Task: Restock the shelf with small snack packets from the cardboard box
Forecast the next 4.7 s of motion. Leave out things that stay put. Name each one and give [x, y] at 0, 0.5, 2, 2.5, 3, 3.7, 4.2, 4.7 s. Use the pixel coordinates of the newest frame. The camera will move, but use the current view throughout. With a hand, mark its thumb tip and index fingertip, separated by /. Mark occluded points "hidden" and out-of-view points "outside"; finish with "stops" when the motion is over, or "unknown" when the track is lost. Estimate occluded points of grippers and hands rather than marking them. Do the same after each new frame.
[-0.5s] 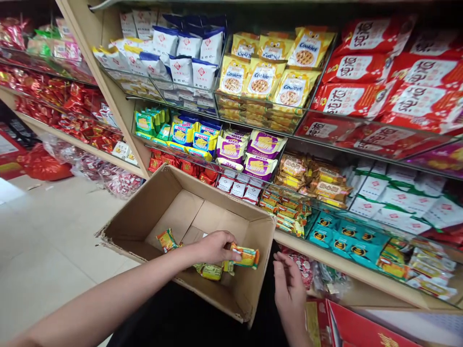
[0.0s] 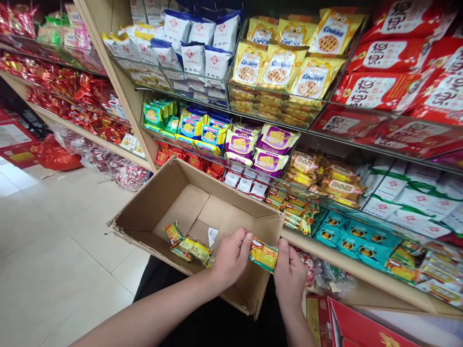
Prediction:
yellow-orange snack packet with green ends: [201, 252] [201, 252] [201, 252] [201, 252] [229, 237] [253, 255] [258, 252] [259, 248]
left hand: [251, 235]/[252, 247] [251, 237]/[252, 248] [243, 273]/[248, 272] unknown
right hand: [282, 242]/[272, 251] [272, 257]/[269, 253] [285, 192]/[284, 193] [272, 253]/[270, 250] [282, 253]/[282, 248] [271, 244]/[262, 249] [274, 250]/[268, 253] [268, 260]/[276, 235]

